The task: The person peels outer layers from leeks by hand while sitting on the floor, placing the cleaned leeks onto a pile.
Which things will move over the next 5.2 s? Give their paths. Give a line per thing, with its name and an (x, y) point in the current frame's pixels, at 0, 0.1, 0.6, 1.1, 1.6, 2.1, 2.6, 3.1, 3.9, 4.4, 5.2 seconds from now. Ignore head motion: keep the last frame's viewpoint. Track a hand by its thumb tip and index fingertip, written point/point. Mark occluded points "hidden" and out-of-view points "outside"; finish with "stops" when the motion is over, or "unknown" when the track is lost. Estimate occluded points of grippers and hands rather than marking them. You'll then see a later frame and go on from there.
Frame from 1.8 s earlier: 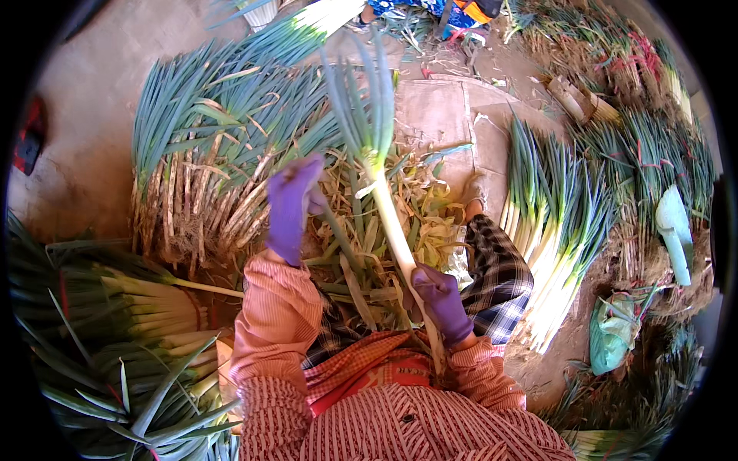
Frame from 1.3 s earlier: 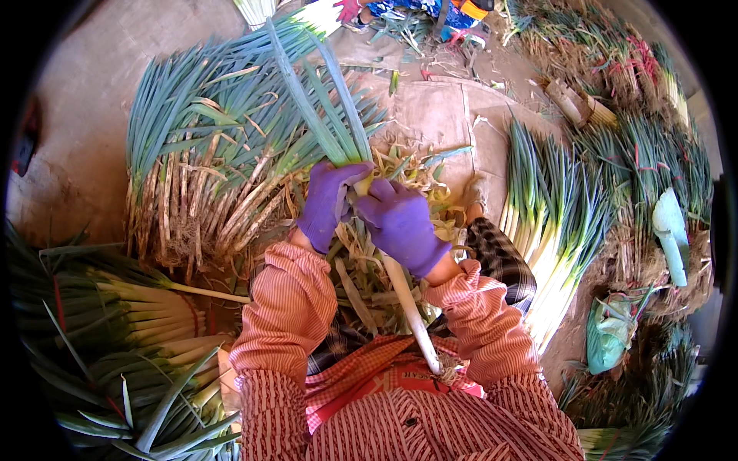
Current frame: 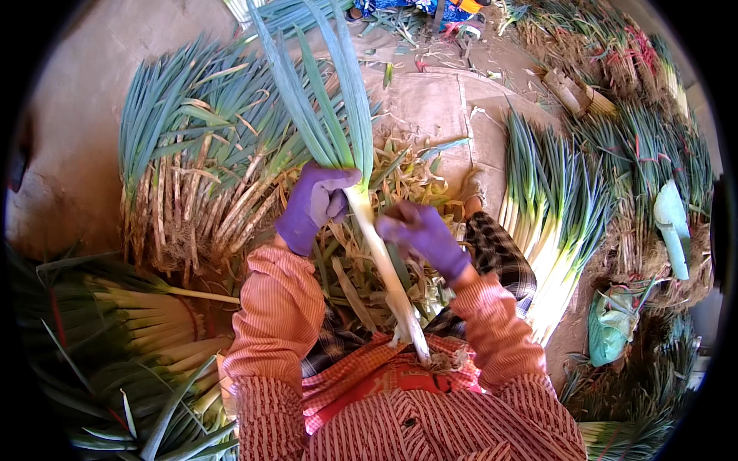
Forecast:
leek: (359, 196) (358, 197) (333, 198) (335, 186) (267, 174) (268, 176) (260, 183) (261, 189) (571, 155) hidden hidden
left hand: (357, 171)/(357, 179) (356, 167)/(363, 175) (315, 155)/(335, 153) (348, 163)/(356, 163) (262, 133)/(271, 130) (257, 133)/(267, 128) (253, 134)/(260, 133) (246, 134)/(254, 131) (459, 204)/(461, 174) (330, 212)/(322, 210) (295, 188)/(295, 188)
right hand: (380, 222)/(389, 233) (368, 199)/(371, 209) (418, 291)/(420, 284) (364, 234)/(351, 255) (407, 291)/(408, 278) (398, 269)/(372, 281) (440, 349)/(434, 336) (405, 337)/(408, 327) (547, 284)/(541, 272) (530, 317)/(535, 326) (517, 216)/(518, 216)

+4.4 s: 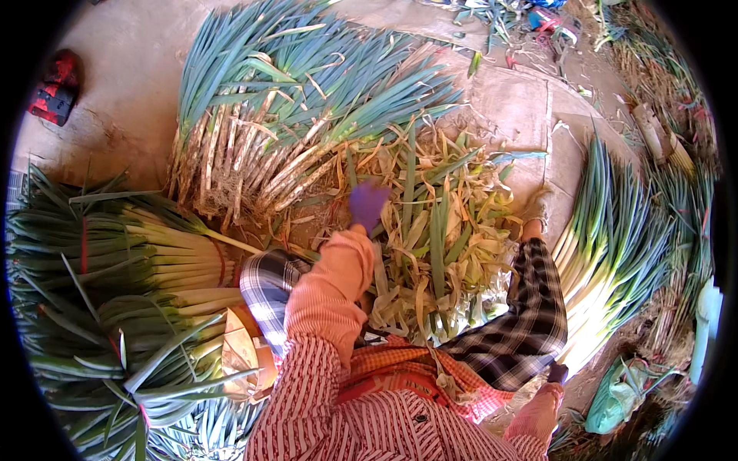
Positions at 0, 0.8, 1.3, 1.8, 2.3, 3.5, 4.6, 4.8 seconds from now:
leek: (337, 141) (337, 128) (508, 197) (457, 227) (418, 178) (446, 215) (397, 181) (391, 180)
left hand: (389, 192)/(382, 188) (359, 157)/(360, 158) (435, 174)/(447, 200) (442, 170)/(455, 190) (412, 140)/(423, 150) (429, 160)/(441, 174) (376, 105)/(391, 113) (367, 91)/(384, 97)
right hand: (552, 360)/(553, 370) (578, 257)/(578, 256) (441, 311)/(440, 276) (469, 217)/(462, 234) (450, 285)/(446, 267) (447, 312)/(449, 314) (445, 264)/(437, 257) (430, 277)/(429, 286)

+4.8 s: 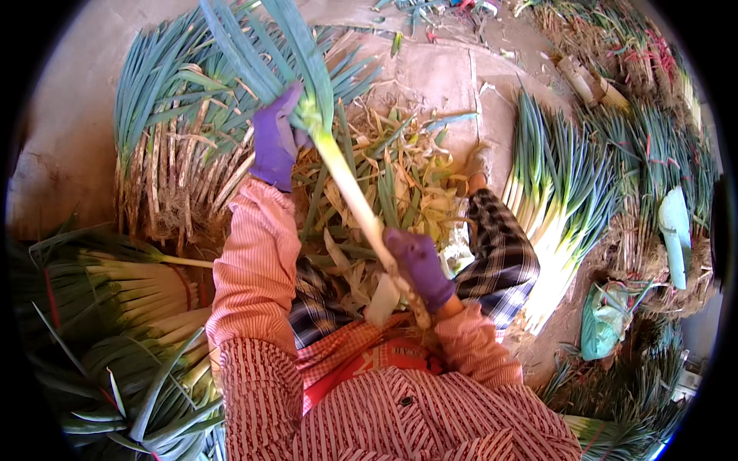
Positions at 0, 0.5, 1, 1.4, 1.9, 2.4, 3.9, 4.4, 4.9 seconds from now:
leek: (329, 150) (302, 129) (279, 120) (291, 119) (299, 120) (300, 114) (278, 116) (260, 116) (269, 111)
left hand: (292, 82)/(308, 85) (307, 92)/(319, 100) (284, 82)/(293, 86) (299, 91)/(309, 91) (322, 109)/(322, 104) (321, 107)/(315, 100) (296, 92)/(300, 83) (265, 91)/(278, 74) (274, 96)/(294, 74)
right hand: (385, 239)/(387, 250) (407, 291)/(407, 269) (416, 325)/(423, 326) (339, 219)/(348, 213) (340, 244)/(371, 233) (340, 233)/(363, 234) (326, 240)/(350, 237) (324, 242)/(353, 238) (327, 241)/(347, 237)

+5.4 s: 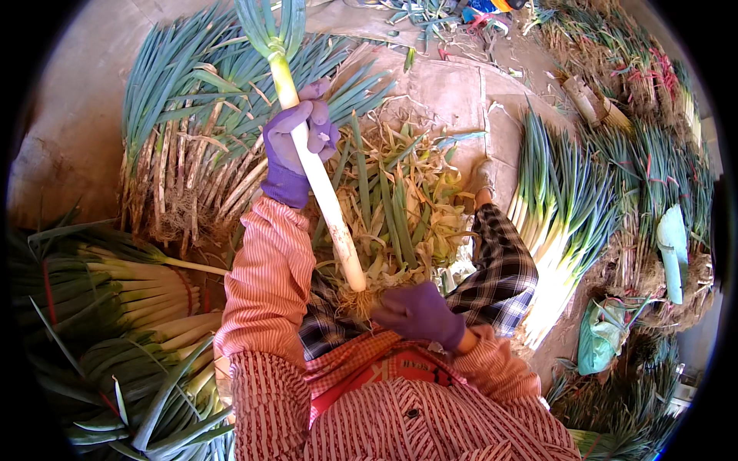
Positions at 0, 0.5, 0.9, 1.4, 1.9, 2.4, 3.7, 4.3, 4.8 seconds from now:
leek: (295, 121) (301, 115) (310, 124) (343, 133) (337, 135) (365, 116) hidden hidden hidden
leek: hidden hidden hidden hidden hidden hidden (278, 157) (319, 146) (402, 145)
left hand: (301, 104)/(324, 84) (298, 96)/(330, 75) (314, 104)/(342, 88) (348, 110)/(384, 99) (351, 106)/(363, 103) (378, 117)/(376, 116) (271, 189)/(259, 182) (304, 164)/(302, 162) (387, 120)/(406, 133)
right hand: (377, 313)/(392, 312) (360, 250)/(353, 246) (403, 279)/(395, 277) (379, 272)/(356, 269) (366, 318)/(371, 316) (385, 246)/(394, 234) (480, 190)/(480, 197) (480, 189)/(479, 182) (413, 260)/(404, 251)

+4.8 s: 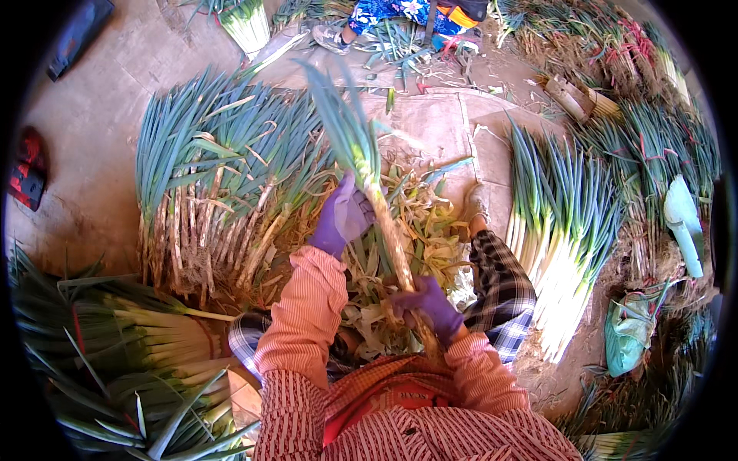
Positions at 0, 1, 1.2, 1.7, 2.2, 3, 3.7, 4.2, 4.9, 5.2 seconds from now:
leek: (372, 194) (333, 239) (348, 241) (351, 241) (328, 239) (294, 210) (296, 193) (328, 196) (570, 266) (607, 244)
left hand: (355, 173)/(377, 180) (308, 197)/(321, 195) (322, 201)/(335, 194) (329, 201)/(341, 197) (301, 187)/(312, 188) (291, 177)/(297, 175) (251, 170)/(294, 165) (329, 175)/(344, 169) (341, 229)/(342, 236) (346, 256)/(345, 263)
right hand: (395, 296)/(388, 290) (375, 283)/(373, 294) (347, 225)/(351, 240) (363, 259)/(372, 270) (362, 251)/(360, 265) (401, 352)/(404, 359) (381, 312)/(366, 309) (375, 321)/(373, 320) (546, 309)/(538, 313) (590, 304)/(581, 305)

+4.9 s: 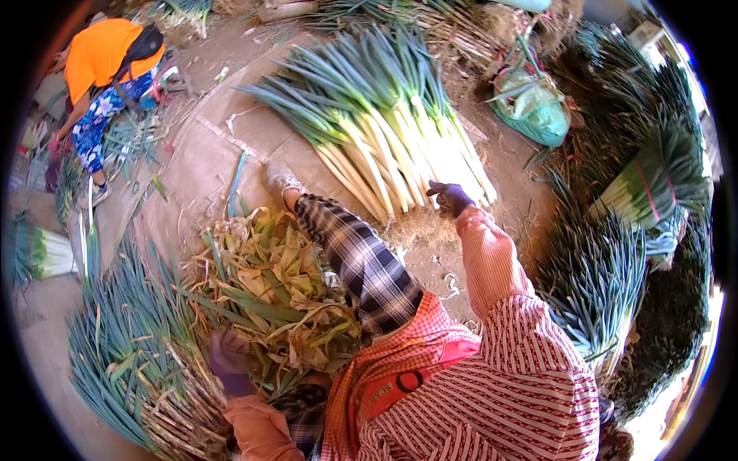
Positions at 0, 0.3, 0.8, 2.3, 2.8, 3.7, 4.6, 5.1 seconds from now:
leek: (406, 129) (416, 76) hidden hidden hidden hidden hidden hidden
leek: hidden hidden hidden (177, 318) (188, 329) (195, 322) (212, 350) (208, 354)
left hand: (214, 334)/(219, 339) (241, 342)/(245, 348) (232, 340)/(233, 342) (148, 317)/(163, 305) (170, 334)/(185, 338) (316, 380)/(314, 373) (163, 347)/(170, 332) (155, 345)/(163, 331)
right hand: (427, 182)/(426, 192) (460, 137)/(453, 147) (430, 168)/(437, 170) (304, 356)/(304, 359) (303, 357)/(299, 348) (293, 343)/(301, 343) (255, 336)/(250, 337) (248, 362)/(252, 366)

